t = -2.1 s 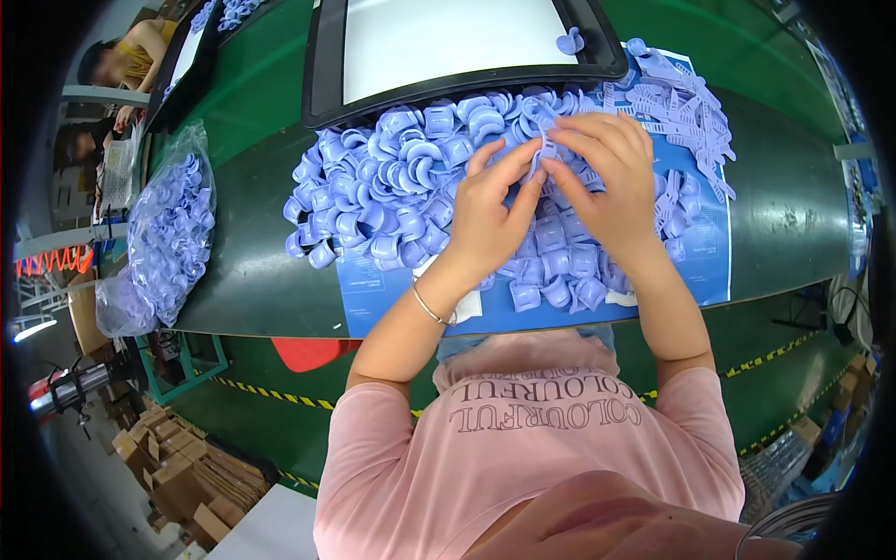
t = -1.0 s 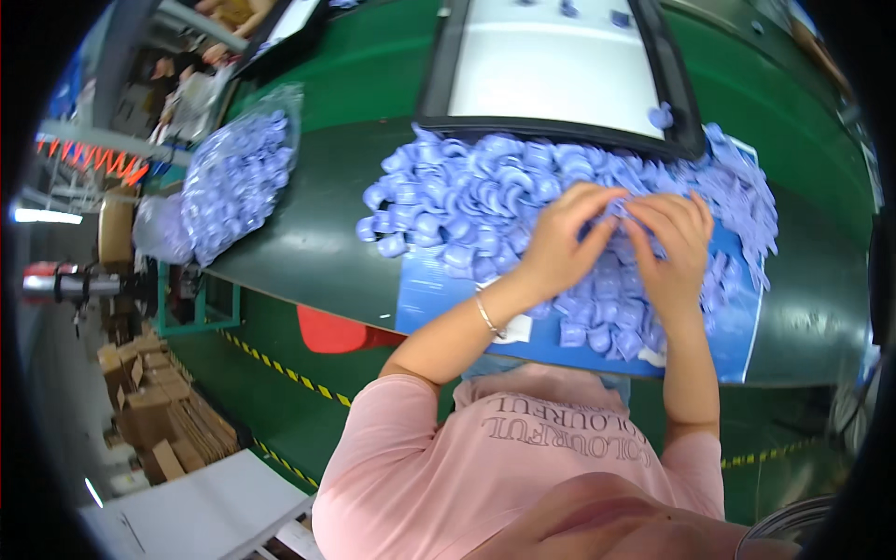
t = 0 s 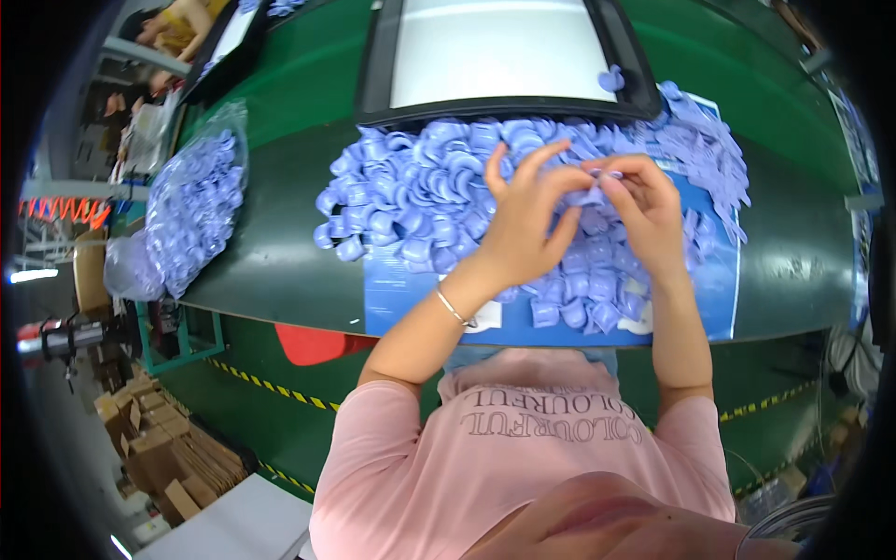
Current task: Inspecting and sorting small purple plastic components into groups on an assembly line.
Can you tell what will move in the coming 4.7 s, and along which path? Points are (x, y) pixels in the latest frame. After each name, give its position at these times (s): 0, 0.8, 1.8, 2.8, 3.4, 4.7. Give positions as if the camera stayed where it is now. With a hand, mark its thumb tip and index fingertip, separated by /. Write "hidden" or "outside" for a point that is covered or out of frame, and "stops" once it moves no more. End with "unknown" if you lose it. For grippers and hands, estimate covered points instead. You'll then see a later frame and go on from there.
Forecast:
purple plastic clip with strap: (595, 186) (584, 197) (573, 191) (554, 196) (601, 188) outside
left hand: (573, 212)/(601, 190) (580, 214)/(558, 136) (577, 206)/(567, 160) (560, 212)/(537, 148) (604, 225)/(573, 141) (569, 206)/(566, 194)
right hand: (602, 184)/(602, 171) (591, 191)/(594, 184) (589, 189)/(593, 182) (571, 189)/(577, 182) (613, 184)/(613, 187) (614, 192)/(611, 163)

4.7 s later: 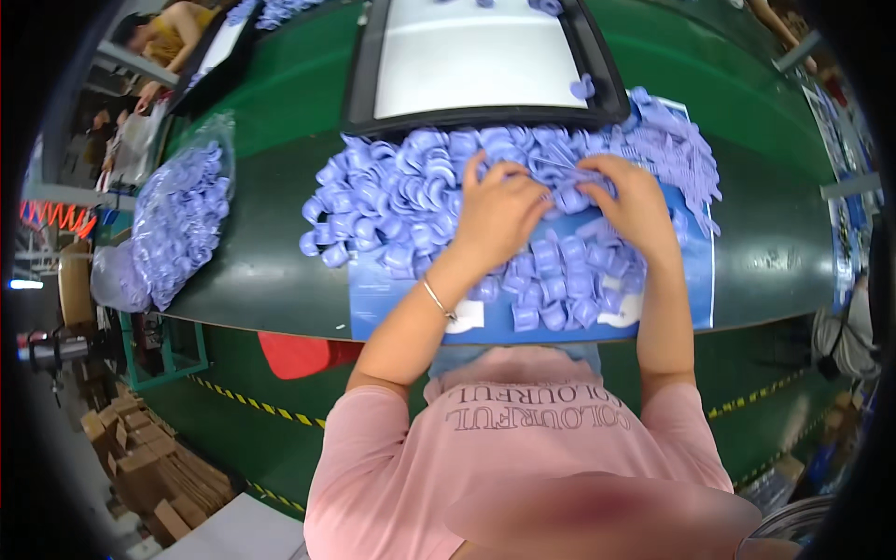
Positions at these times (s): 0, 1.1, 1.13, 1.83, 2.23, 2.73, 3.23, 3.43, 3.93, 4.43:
curved purple plastic piece: hidden hidden hidden (528, 180) (535, 181) (542, 186) (544, 190) (541, 193) (551, 193) (560, 193)
slotted purple plastic strap: hidden hidden hidden (543, 195) (552, 200) (556, 197) (550, 196) (553, 191) (559, 178) (564, 165)
left hand: (547, 211)/(543, 199) (549, 237)/(541, 217) (550, 235)/(542, 217) (530, 192)/(531, 170) (538, 192)/(533, 174) (542, 196)/(538, 179) (536, 187)/(542, 182) (543, 194)/(540, 187) (551, 202)/(540, 189) (551, 207)/(558, 174)
right hand: (589, 196)/(585, 169) (605, 157)/(587, 151) (607, 157)/(589, 152) (540, 211)/(545, 200) (551, 191)/(544, 220) (559, 187)/(550, 214) (554, 195)/(550, 212) (553, 195)/(555, 193) (550, 204)/(552, 191) (573, 174)/(581, 171)

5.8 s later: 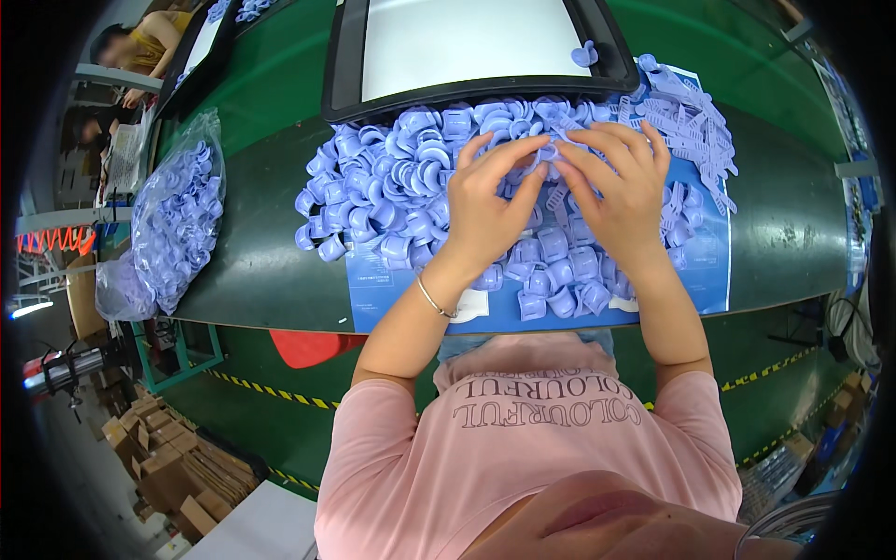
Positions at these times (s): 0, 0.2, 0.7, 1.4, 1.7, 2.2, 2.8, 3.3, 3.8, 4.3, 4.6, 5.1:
curved purple plastic piece: (547, 155) (551, 168) (570, 166) (556, 175) (562, 182) (560, 172) (559, 176) (507, 117) (458, 69) stops
slotted purple plastic strap: (552, 148) (561, 151) (581, 158) (560, 166) (565, 173) (566, 172) hidden hidden hidden hidden hidden hidden
left hand: (542, 172)/(544, 143) (552, 177)/(549, 142) (559, 194)/(567, 176) (548, 172)/(523, 110) (555, 182)/(530, 117) (557, 193)/(550, 128) (554, 186)/(564, 131) (522, 160)/(496, 113) (507, 174)/(492, 162) (529, 156)/(518, 137) (516, 152)/(514, 134) (532, 162)/(518, 140)
right hand: (566, 165)/(566, 148) (569, 173)/(564, 155) (581, 164)/(575, 146) (571, 175)/(564, 170) (572, 175)/(565, 164) (571, 160)/(576, 160) (573, 169)/(573, 162) (563, 204)/(562, 207) (586, 144)/(589, 114) (575, 166)/(582, 144) (571, 192)/(574, 163) (584, 158)/(598, 161)

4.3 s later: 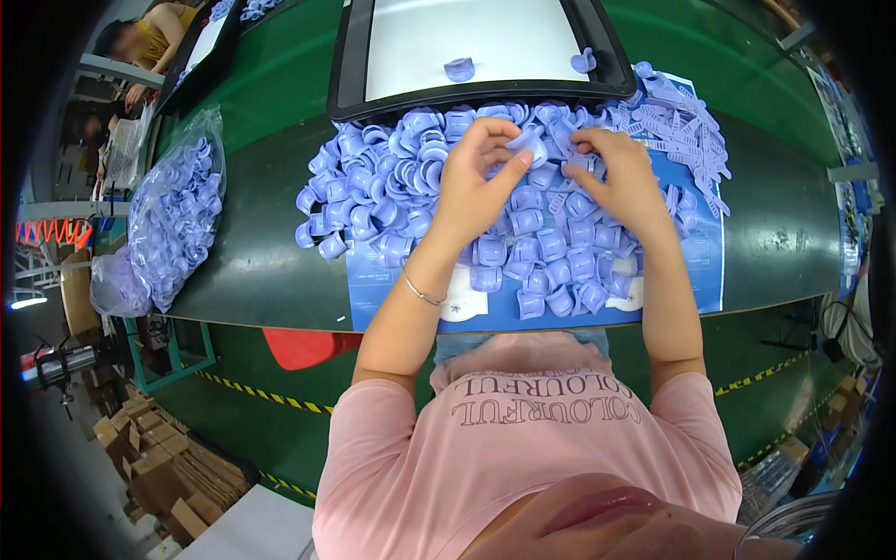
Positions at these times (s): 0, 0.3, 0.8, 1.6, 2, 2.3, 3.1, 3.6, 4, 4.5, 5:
curved purple plastic piece: (528, 147) (512, 148) (533, 152) (567, 207) (560, 187) (561, 195) (545, 164) (545, 166) (549, 169) (539, 174) (559, 173)
slotted purple plastic strap: hidden hidden hidden (616, 148) (602, 150) (568, 156) (563, 180) (559, 180) (554, 172) (562, 167) (570, 162)
left hand: (530, 154)/(520, 136) (518, 150)/(516, 132) (532, 161)/(519, 139) (572, 210)/(576, 191) (559, 189)/(561, 158) (564, 196)/(569, 158) (544, 177)/(543, 157) (542, 179)/(545, 160) (538, 172)/(545, 160) (533, 162)/(525, 159) (566, 195)/(559, 154)
right hand: (574, 166)/(581, 145) (569, 191)/(573, 162) (584, 157)/(596, 161) (575, 161)/(566, 150) (616, 152)/(549, 157) (571, 159)/(565, 137) (564, 166)/(557, 173) (561, 172)/(557, 175) (556, 181)/(558, 172) (545, 182)/(549, 166) (564, 170)/(572, 165)

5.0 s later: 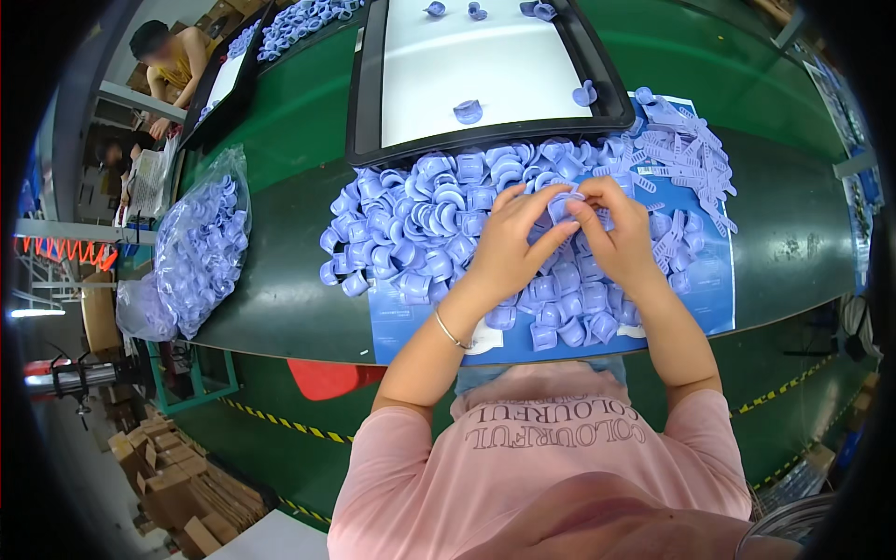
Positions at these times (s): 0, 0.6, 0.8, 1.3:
slotted purple plastic strap: (574, 197) (571, 186) (566, 176) (576, 194)
left hand: (572, 230)/(563, 191) (559, 217)/(560, 187) (553, 213)/(553, 185) (568, 231)/(570, 203)
right hand: (569, 206)/(576, 200) (577, 165)/(585, 160) (579, 176)/(579, 161) (581, 185)/(587, 179)

